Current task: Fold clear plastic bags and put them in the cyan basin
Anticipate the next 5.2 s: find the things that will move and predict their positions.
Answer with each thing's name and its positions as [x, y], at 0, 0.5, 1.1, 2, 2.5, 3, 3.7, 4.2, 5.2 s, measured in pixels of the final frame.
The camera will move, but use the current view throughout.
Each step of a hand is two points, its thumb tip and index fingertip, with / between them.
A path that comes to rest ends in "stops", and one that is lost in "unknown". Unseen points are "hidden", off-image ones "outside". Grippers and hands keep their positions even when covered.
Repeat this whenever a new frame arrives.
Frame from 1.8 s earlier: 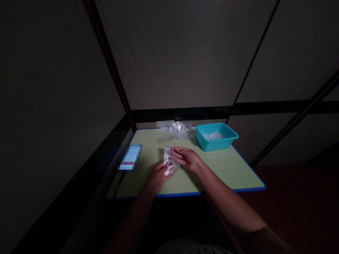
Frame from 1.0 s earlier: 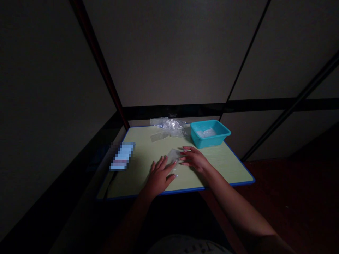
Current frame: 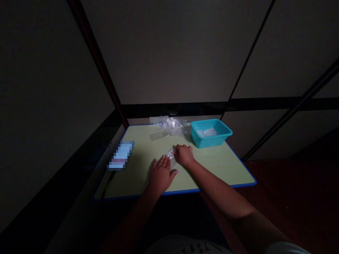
small folded clear plastic bag: [171, 156] [171, 156] [169, 157] [164, 162] [163, 166] [164, 167] [163, 165] [156, 162] [165, 163]
left hand: [177, 170]/[173, 160] [171, 171]/[173, 165] [171, 170]/[174, 165] [162, 178]/[165, 170] [161, 178]/[164, 173] [161, 179]/[163, 171] [164, 181]/[167, 172] [155, 175]/[158, 168] [162, 181]/[165, 168]
right hand: [174, 153]/[176, 151] [172, 151]/[173, 152] [171, 162]/[165, 153] [171, 168]/[161, 155] [163, 174]/[158, 161] [163, 178]/[159, 156] [165, 170]/[160, 156] [153, 164]/[148, 154] [166, 152]/[169, 151]

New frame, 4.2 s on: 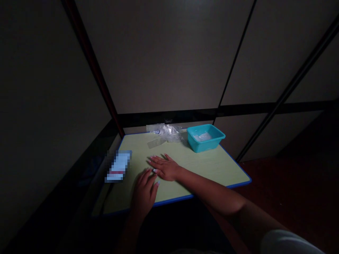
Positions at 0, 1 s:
small folded clear plastic bag: [156, 169] [165, 169]
left hand: [156, 183]/[159, 175] [164, 188]/[166, 175]
right hand: [154, 172]/[148, 162] [165, 159]/[168, 157]

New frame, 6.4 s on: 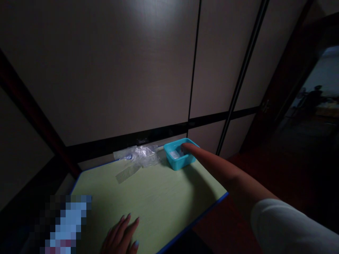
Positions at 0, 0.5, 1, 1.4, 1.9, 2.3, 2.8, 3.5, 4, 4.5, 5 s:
large clear plastic bag: [129, 172] [129, 172] [129, 172] [129, 172] [127, 193] [125, 197] [133, 190] [138, 195] [139, 201] [136, 206] [135, 198]

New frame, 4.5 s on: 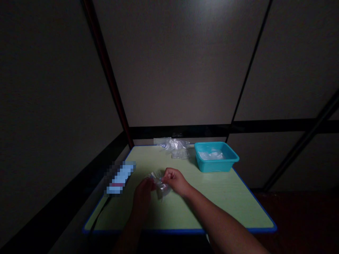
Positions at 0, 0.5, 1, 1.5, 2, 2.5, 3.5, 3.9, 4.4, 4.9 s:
large clear plastic bag: [160, 184] [161, 178] [164, 192] [163, 203] [164, 194] [165, 189] [159, 193] [160, 193] [160, 194] [158, 190]
left hand: [154, 178]/[154, 186] [139, 179]/[141, 181] [157, 179]/[160, 178] [158, 180]/[159, 187] [151, 184]/[150, 190] [177, 216]/[177, 196] [153, 224]/[159, 214] [149, 191]/[151, 189] [163, 203]/[162, 187] [160, 206]/[161, 188]
right hand: [159, 181]/[166, 181] [167, 167]/[170, 171] [164, 175]/[168, 176] [169, 166]/[170, 161] [171, 172]/[174, 175] [178, 173]/[180, 167] unknown

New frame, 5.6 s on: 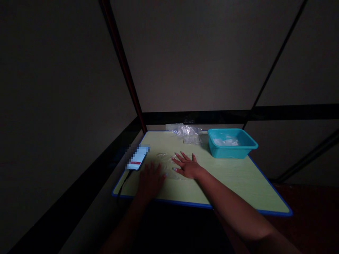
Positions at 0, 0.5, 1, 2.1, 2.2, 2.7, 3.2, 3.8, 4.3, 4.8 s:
large clear plastic bag: [167, 168] [170, 164] [171, 161] [174, 165] [173, 164] [178, 163] [177, 163] [175, 164] [175, 166] [178, 168]
left hand: [163, 176]/[160, 165] [242, 194]/[245, 194] [217, 194]/[211, 167] [214, 182]/[207, 174] [207, 175]/[201, 167] [181, 171]/[180, 155] [176, 168]/[178, 156] [179, 160]/[179, 152] [173, 157]/[169, 149] [175, 160]/[170, 149]
right hand: [173, 169]/[172, 158] [179, 168]/[176, 158] [177, 168]/[176, 154] [187, 166]/[185, 155] [188, 166]/[183, 156] [185, 171]/[179, 160] [182, 170]/[177, 158] [173, 169]/[175, 155] [174, 169]/[177, 155] [184, 173]/[181, 155]

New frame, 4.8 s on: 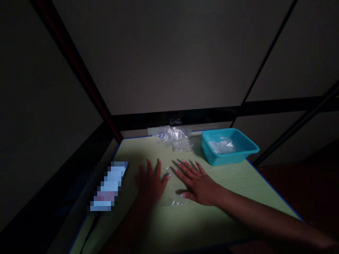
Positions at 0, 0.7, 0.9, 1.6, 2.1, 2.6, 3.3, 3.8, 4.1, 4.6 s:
large clear plastic bag: [172, 187] [176, 185] [177, 186] [174, 188] [176, 188] [174, 185] [177, 186] [174, 186] [176, 186] [179, 184]
left hand: [166, 175]/[158, 161] [172, 179]/[169, 161] [178, 187]/[176, 168] [168, 180]/[164, 165] [172, 188]/[172, 169] [167, 183]/[165, 167] unknown

